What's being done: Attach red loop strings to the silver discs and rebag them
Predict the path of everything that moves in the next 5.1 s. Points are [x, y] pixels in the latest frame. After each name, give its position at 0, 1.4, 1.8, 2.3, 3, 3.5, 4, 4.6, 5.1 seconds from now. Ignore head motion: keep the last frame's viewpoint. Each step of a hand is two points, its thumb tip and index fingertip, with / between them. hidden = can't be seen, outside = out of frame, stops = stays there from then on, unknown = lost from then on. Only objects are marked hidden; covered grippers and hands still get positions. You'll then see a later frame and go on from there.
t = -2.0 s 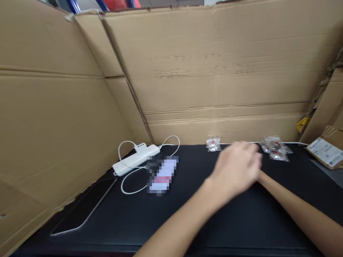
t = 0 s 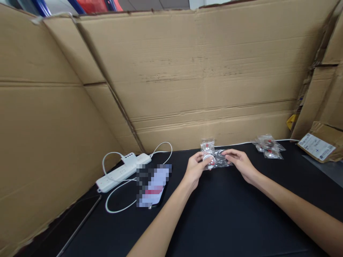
clear plastic bag: [217, 159] [216, 159] [193, 152] [192, 159] [186, 161] stops
silver disc: [210, 161] [216, 160] [226, 158] [225, 161] [210, 165] [211, 167] [210, 167] [212, 169] [215, 170]
silver disc: [210, 161] [216, 160] [226, 158] [226, 161] [231, 157] [231, 162] [231, 162] [227, 162] [227, 161]
left hand: [215, 157]/[211, 156] [214, 155]/[212, 157] [189, 153]/[186, 149] [191, 157]/[188, 154] [208, 164]/[210, 166] [209, 166]/[213, 167] [207, 166]/[210, 171] [210, 165]/[211, 173] [210, 170]/[215, 177]
right hand: [224, 156]/[223, 156] [221, 161]/[219, 162] [227, 155]/[228, 157] [223, 156]/[223, 158] [226, 159]/[225, 158] [231, 161]/[228, 162] [232, 162]/[232, 163] [231, 161]/[224, 166] [232, 162]/[224, 165]

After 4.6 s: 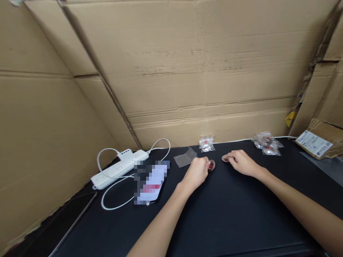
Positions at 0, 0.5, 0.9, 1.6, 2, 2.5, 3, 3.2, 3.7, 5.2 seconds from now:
silver disc: [211, 165] [214, 167] [213, 166] [213, 165] [216, 164] [215, 155] [218, 159] [218, 158] [217, 159] [207, 160]
silver disc: [226, 158] [226, 158] [227, 158] [228, 158] [224, 157] [219, 155] [222, 158] [221, 158] [220, 158] [231, 157]
red loop string: [211, 166] [212, 166] [213, 167] [223, 178] stops
left hand: [209, 161]/[210, 170] [209, 166]/[214, 173] [211, 164]/[217, 166] [212, 165]/[211, 164] [216, 162]/[217, 164] [215, 153]/[219, 153] [219, 157]/[221, 158] [218, 156]/[220, 157] [218, 156]/[219, 158] [210, 158]/[211, 158]
right hand: [231, 158]/[223, 162] [231, 159]/[223, 161] [232, 157]/[226, 159] [227, 160]/[228, 157] [224, 156]/[219, 156] [220, 160]/[213, 150] [218, 165]/[215, 154] [219, 164]/[214, 153] [220, 164]/[216, 153] [220, 176]/[222, 179]

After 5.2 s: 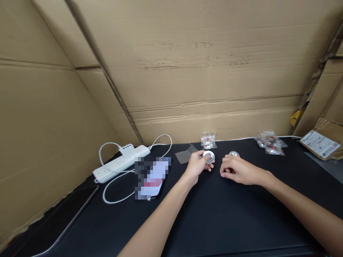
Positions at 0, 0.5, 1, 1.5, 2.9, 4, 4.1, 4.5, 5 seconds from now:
silver disc: [208, 157] [215, 158] [215, 158] [219, 158] [223, 157] [222, 157] [222, 157] [223, 155] [221, 158]
red loop string: [225, 173] [229, 159] [224, 157] [222, 159] [223, 158] [218, 159] [218, 158] [218, 156] [217, 160]
left hand: [212, 156]/[213, 155] [215, 156]/[219, 157] [217, 156]/[220, 157] [222, 161]/[226, 160] [223, 156]/[228, 161] [220, 157]/[219, 158] [220, 157]/[219, 158] [217, 154]/[216, 155] [225, 159]/[224, 161]
right hand: [222, 174]/[224, 177] [226, 153]/[228, 156] [226, 154]/[227, 155] [224, 158]/[220, 158] [225, 157]/[222, 159] [220, 164]/[222, 155] [220, 164]/[222, 154] [220, 164]/[221, 151] [219, 168]/[219, 155]

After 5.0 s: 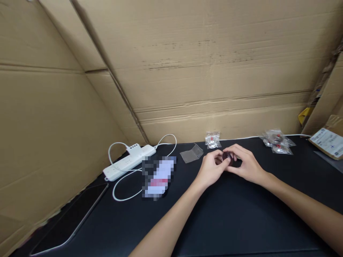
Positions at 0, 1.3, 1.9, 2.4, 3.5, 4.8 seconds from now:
silver disc: hidden [219, 154] [218, 150] [225, 152] [225, 157] [227, 158]
red loop string: [235, 170] [235, 170] [229, 158] [231, 154] [227, 157] [224, 158]
left hand: [230, 158]/[229, 160] [223, 152]/[224, 157] [221, 152]/[222, 152] [229, 156]/[232, 156] [226, 156]/[227, 157] [222, 156]/[220, 154]
right hand: [224, 167]/[223, 154] [229, 158]/[230, 156] [230, 158]/[229, 161] [230, 156]/[226, 156] [229, 158]/[224, 159] [225, 162]/[228, 156]

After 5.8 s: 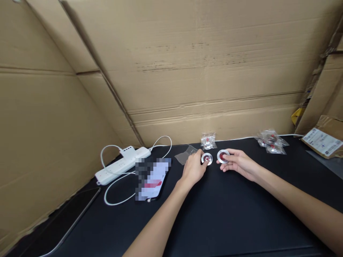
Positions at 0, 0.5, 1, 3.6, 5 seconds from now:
silver disc: [207, 159] [211, 156] [215, 156] [215, 155] [225, 158]
silver disc: [223, 156] [226, 153] [217, 154] [216, 153] [226, 157]
red loop string: [222, 156] [226, 152] [219, 149] [219, 151] [226, 161]
left hand: [208, 161]/[206, 159] [216, 157]/[215, 155] [215, 152]/[220, 156] [214, 149]/[217, 151] [223, 154]/[226, 156]
right hand: [222, 156]/[221, 157] [224, 153]/[223, 153] [221, 161]/[213, 150] unknown

